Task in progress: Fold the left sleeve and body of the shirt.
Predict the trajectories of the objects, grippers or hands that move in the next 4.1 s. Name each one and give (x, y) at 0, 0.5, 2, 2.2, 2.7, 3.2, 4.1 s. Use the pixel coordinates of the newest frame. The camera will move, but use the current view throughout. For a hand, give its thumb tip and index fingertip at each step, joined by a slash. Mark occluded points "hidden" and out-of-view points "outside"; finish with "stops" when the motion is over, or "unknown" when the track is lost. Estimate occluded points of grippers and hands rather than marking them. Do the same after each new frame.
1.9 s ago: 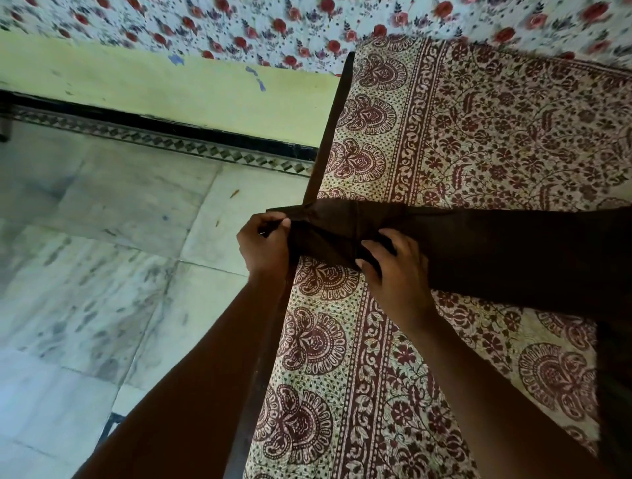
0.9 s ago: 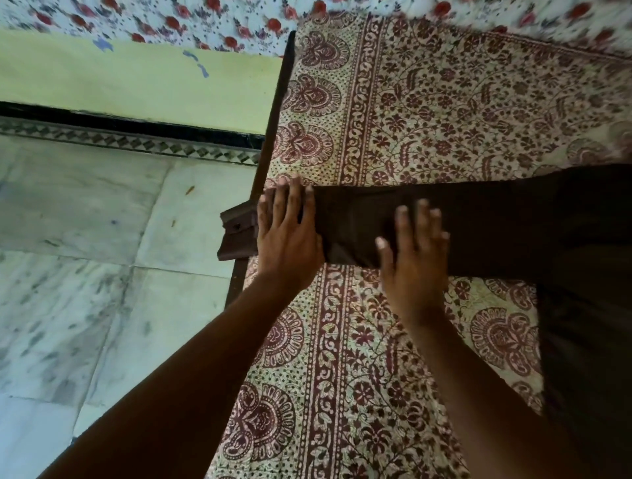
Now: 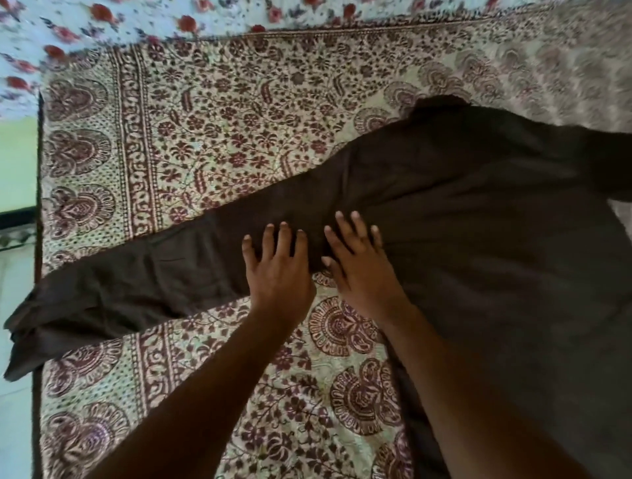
dark brown long-sleeved shirt: (504, 272) (504, 272) (504, 272) (504, 272) (504, 272) (504, 272) (419, 245)
left hand: (302, 273)/(296, 236) (401, 329)/(411, 292) outside/(495, 473) outside outside outside outside
right hand: (326, 257)/(332, 226) (392, 418)/(395, 371) outside outside/(571, 475) outside outside (191, 369)/(207, 326)

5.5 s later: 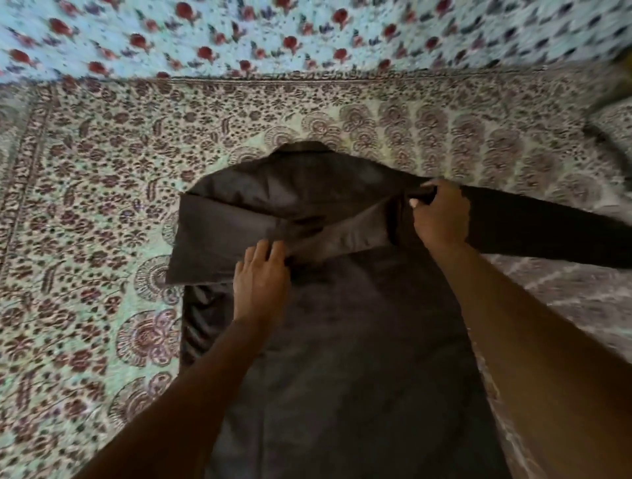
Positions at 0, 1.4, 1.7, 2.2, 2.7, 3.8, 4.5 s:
dark brown long-sleeved shirt: (341, 321) (340, 309) (329, 328) (342, 352) (339, 368) (335, 383) (333, 389)
left hand: (280, 272)/(280, 259) (329, 275)/(322, 253) (280, 316)/(272, 292) (205, 478)/(193, 427) outside outside/(168, 461) outside
right hand: (413, 198)/(422, 189) (385, 245)/(395, 233) (339, 273)/(350, 263) (208, 409)/(220, 396) (229, 478)/(241, 464) (216, 412)/(205, 385) outside/(280, 451)

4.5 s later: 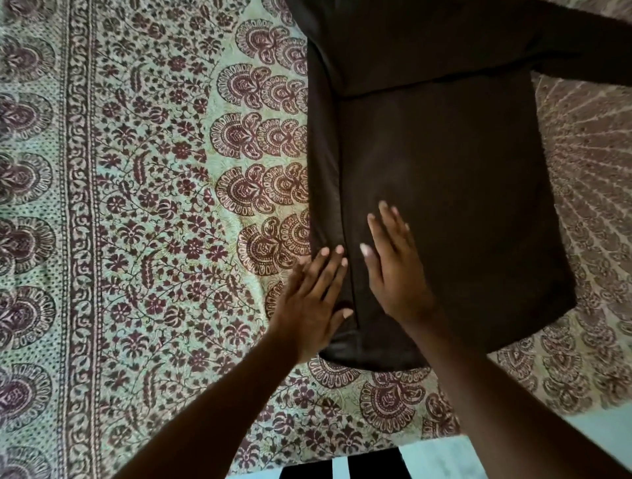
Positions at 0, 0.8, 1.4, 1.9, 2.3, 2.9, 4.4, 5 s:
dark brown long-sleeved shirt: (434, 148) (434, 148) (430, 143) (435, 136) (437, 128) (423, 129) (423, 119) (415, 111)
left hand: (347, 305)/(339, 260) (341, 302)/(330, 247) (322, 311)/(330, 286) (339, 283)/(329, 243) (337, 235)/(333, 209) (332, 107)/(308, 63) (337, 34)/outside (335, 31)/(312, 7)
right hand: (365, 247)/(371, 217) (362, 282)/(360, 244) (332, 243)/(319, 205) (326, 200)/(316, 169) (338, 166)/(329, 132) (359, 44)/(357, 16) outside outside

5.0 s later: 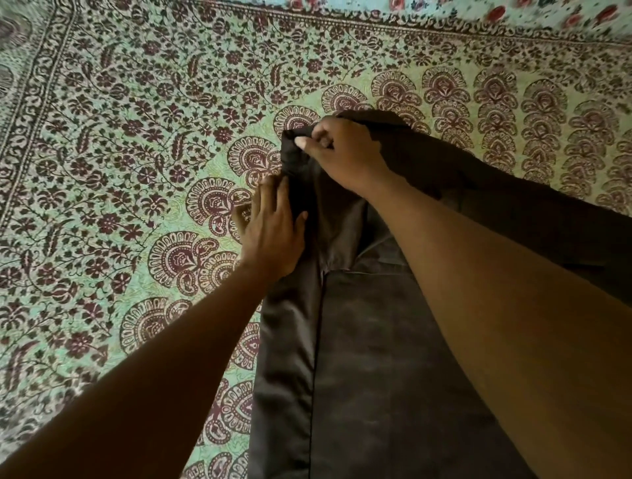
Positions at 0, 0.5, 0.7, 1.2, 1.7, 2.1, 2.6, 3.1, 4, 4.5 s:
dark brown long-sleeved shirt: (390, 316) (376, 308) (378, 308) (389, 336) (408, 354) (402, 385) (402, 414) (405, 406) (415, 356) (417, 380)
left hand: (304, 210)/(282, 178) (283, 218)/(274, 188) (273, 226)/(269, 204) (267, 257)/(265, 246) (282, 467)/(281, 406) outside outside outside/(304, 443) (353, 314)/(324, 250) (309, 314)/(285, 291)
right hand: (296, 141)/(312, 145) (292, 135)/(310, 133) (294, 150)/(305, 130) (309, 253)/(313, 236) (301, 343)/(301, 306) outside/(279, 439) outside (390, 322)/(387, 296) (441, 278)/(459, 289) (322, 428)/(313, 415)

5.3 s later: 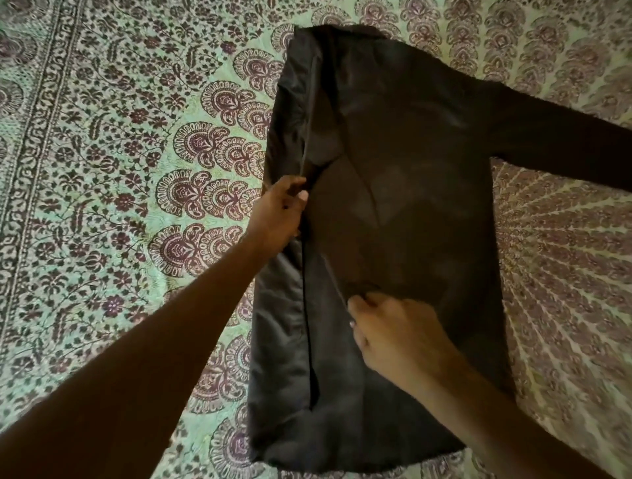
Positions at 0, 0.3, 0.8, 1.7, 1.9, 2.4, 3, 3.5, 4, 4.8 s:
dark brown long-sleeved shirt: (385, 232) (385, 247) (383, 248) (386, 235) (387, 230) (383, 218) (381, 198) (382, 189) stops
left hand: (308, 196)/(310, 185) (307, 276)/(308, 270) (289, 353)/(283, 293) (280, 346)/(292, 263) (287, 315)/(288, 252) (309, 115)/(286, 94) (282, 55)/(279, 69) (282, 59)/(280, 73) (287, 50)/(287, 64) (269, 61)/(271, 69)
right hand: (353, 328)/(354, 319) (290, 395)/(291, 362) (324, 364)/(347, 341) (330, 304)/(334, 294) (340, 281)/(340, 284) (320, 170)/(331, 167) (331, 212)/(337, 179) (325, 147)/(331, 161) (304, 121)/(320, 110) (299, 113)/(308, 108)

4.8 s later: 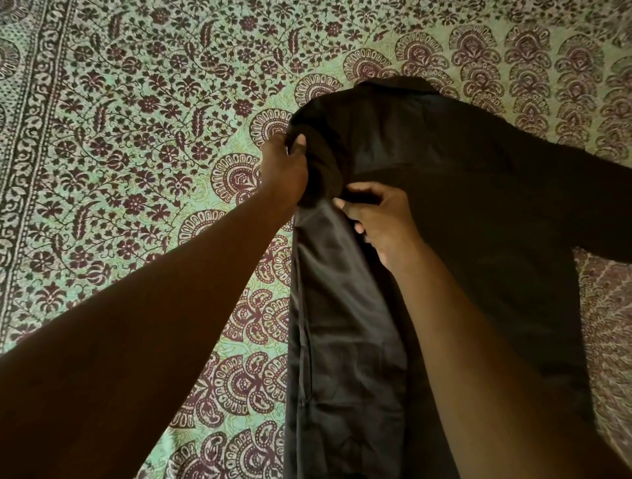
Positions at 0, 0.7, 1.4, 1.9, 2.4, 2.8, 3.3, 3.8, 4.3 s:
dark brown long-sleeved shirt: (439, 296) (446, 289) (438, 297) (438, 310) (443, 328) (440, 338) (447, 349) (445, 323) (445, 323)
left hand: (297, 135)/(297, 139) (323, 134)/(314, 140) (343, 256)/(344, 200) (333, 314)/(342, 256) (336, 443)/(336, 361) outside/(314, 430) outside/(313, 460) outside/(302, 447) outside/(304, 447)
right hand: (336, 205)/(346, 193) (371, 194)/(380, 190) (352, 318)/(352, 303) (357, 375)/(361, 352) (363, 463)/(363, 427) outside/(392, 475) outside (341, 419)/(330, 376) (353, 474)/(362, 420)

